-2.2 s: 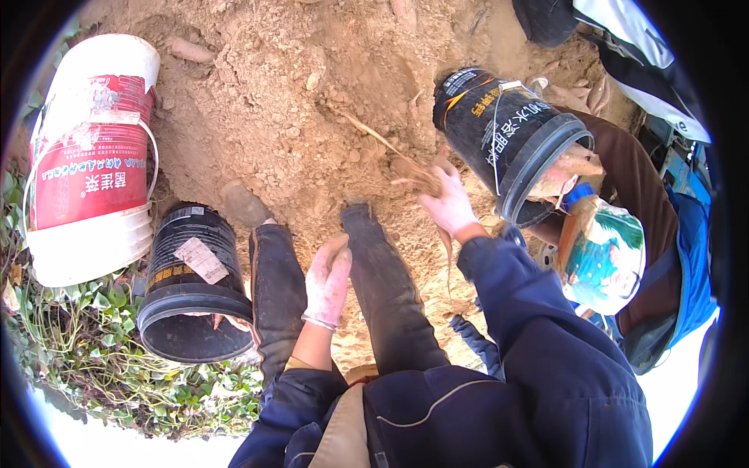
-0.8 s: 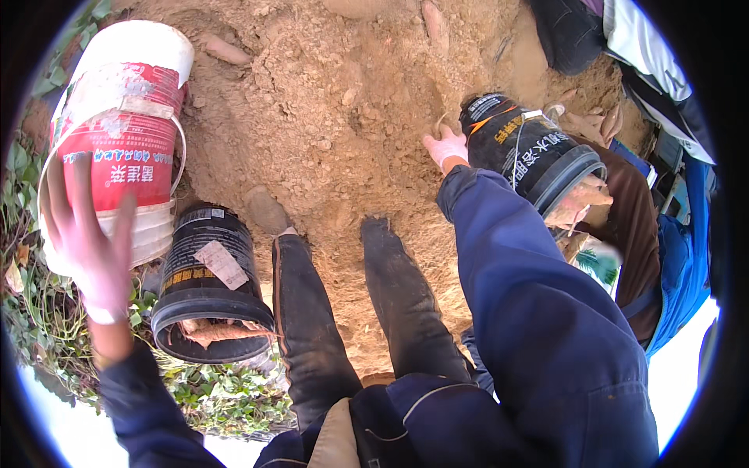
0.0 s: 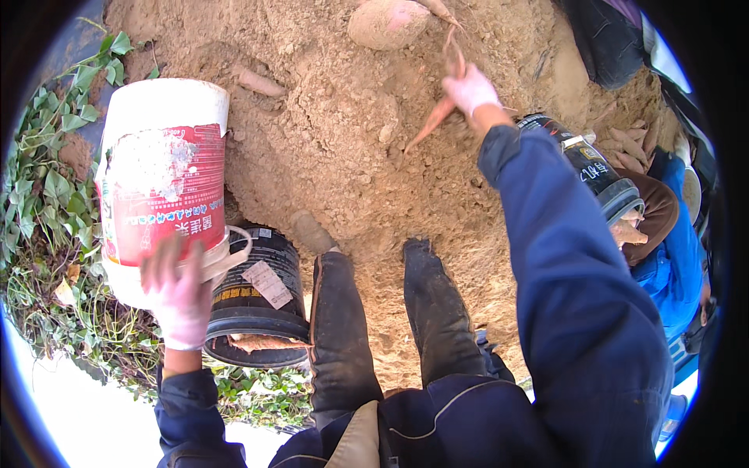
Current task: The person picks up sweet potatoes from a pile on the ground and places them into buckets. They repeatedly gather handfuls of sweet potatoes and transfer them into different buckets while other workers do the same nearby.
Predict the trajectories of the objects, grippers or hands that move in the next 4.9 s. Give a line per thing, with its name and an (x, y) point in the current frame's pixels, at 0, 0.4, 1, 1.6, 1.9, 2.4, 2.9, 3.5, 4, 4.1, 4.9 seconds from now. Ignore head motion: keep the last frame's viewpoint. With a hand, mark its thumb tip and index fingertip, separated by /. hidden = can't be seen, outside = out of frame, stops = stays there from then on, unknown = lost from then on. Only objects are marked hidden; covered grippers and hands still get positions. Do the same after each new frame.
red and white plastic bucket: (164, 190) (142, 159) hidden (89, 28) (120, 1) outside outside (126, 5) (128, 10) (128, 12) hidden
thin stringy sweet potato root: (454, 58) (459, 126) hidden outside (161, 14) (161, 14) (161, 14) (161, 14) (161, 14) (161, 14) hidden
slender orange sweet potato: (435, 117) (418, 177) hidden outside outside outside outside outside outside outside hidden
short narrow sweet potato: (259, 82) (259, 82) (259, 82) (274, 93) (283, 99) (369, 103) (332, 40) (381, 12) hidden hidden hidden
plump pale sweet potato: (389, 23) (389, 23) (389, 23) (389, 23) (389, 23) (379, 56) (345, 69) (388, 30) hidden hidden hidden
left hand: (196, 280)/(181, 247) (100, 227)/(105, 217) (181, 6)/outside outside outside (201, 2)/outside (185, 23)/(191, 1) (178, 64)/(183, 29) (182, 83)/(185, 59) (180, 90)/(184, 65) outside
right hand: (444, 84)/(456, 79) (441, 141)/(453, 130) unknown

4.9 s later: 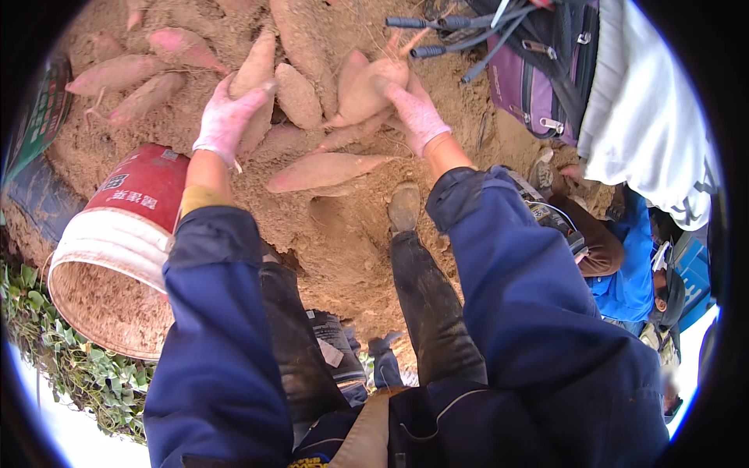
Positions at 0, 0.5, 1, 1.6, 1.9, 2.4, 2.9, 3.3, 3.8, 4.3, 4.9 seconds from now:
large white-tipped sweet potato: (253, 88) (263, 98) (226, 220) (135, 303) hidden hidden hidden hidden hidden hidden hidden
handful of plump sweet potatoes: (370, 91) (357, 85) (323, 165) (158, 312) hidden hidden hidden hidden hidden hidden hidden
handful of long sweet potatoes: (325, 173) (325, 173) (325, 173) (325, 173) (326, 184) (339, 207) (214, 375) hidden hidden hidden hidden
sweet potato cluster with stringy roots: outside outside outside outside outside outside outside outside outside outside (261, 12)
long thick sweet potato: (115, 74) (115, 74) (115, 74) (115, 74) (115, 74) (115, 74) (115, 74) (115, 74) (115, 74) (134, 71) (154, 101)
small oval sweet potato: (145, 98) (145, 98) (145, 98) (145, 98) (145, 98) (145, 98) (145, 98) (145, 98) (145, 98) (145, 98) (232, 113)
left hand: (265, 83)/(243, 78) (208, 68)/(265, 70) (148, 234)/(207, 149) (109, 353)/(112, 326) (294, 354)/(282, 325) (315, 216)/(331, 204) (181, 382)/(209, 333) (181, 349)/(174, 311) (75, 57)/(101, 58) (108, 38)/(153, 48) (190, 77)/(153, 117)
right hand: (374, 76)/(387, 63) (385, 35)/(353, 48) (340, 86)/(285, 87) (188, 369)/(170, 333) (337, 188)/(336, 140) (334, 201)/(346, 194) (239, 429)/(237, 354) (245, 56)/outside outside outside outside

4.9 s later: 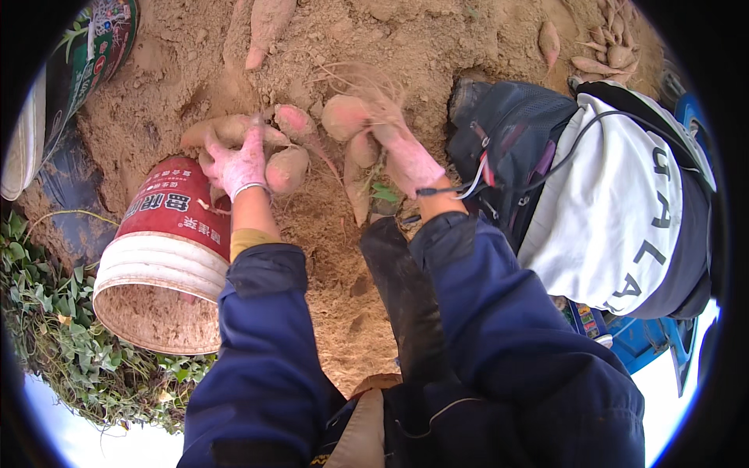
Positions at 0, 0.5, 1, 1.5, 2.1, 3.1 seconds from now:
sweet potato cluster with stringy roots: (350, 121) (330, 147) (346, 134) (318, 220) (243, 424) (170, 268)
long thick sweet potato: (228, 132) (259, 162) (264, 173) (251, 163) (126, 360) (218, 311)
small oval sweet potato: (286, 170) (293, 169) (302, 168) (279, 182) hidden hidden
pink sweet potato with a thin tail: (296, 123) (296, 123) (296, 123) (271, 156) (156, 457) hidden
long tapered sweet potato: (357, 185) (352, 219) (343, 209) (321, 216) (296, 225) (296, 225)
left hand: (260, 122)/(208, 133) (285, 160)/(245, 153) (282, 178)/(247, 167) (294, 198)/(268, 176) (233, 411)/(215, 380) (239, 343)/(202, 312)
right hand: (372, 114)/(362, 96) (341, 179)/(348, 136) (354, 109)/(344, 127) (311, 213)/(335, 156) outside/(227, 466) (269, 282)/(272, 271)

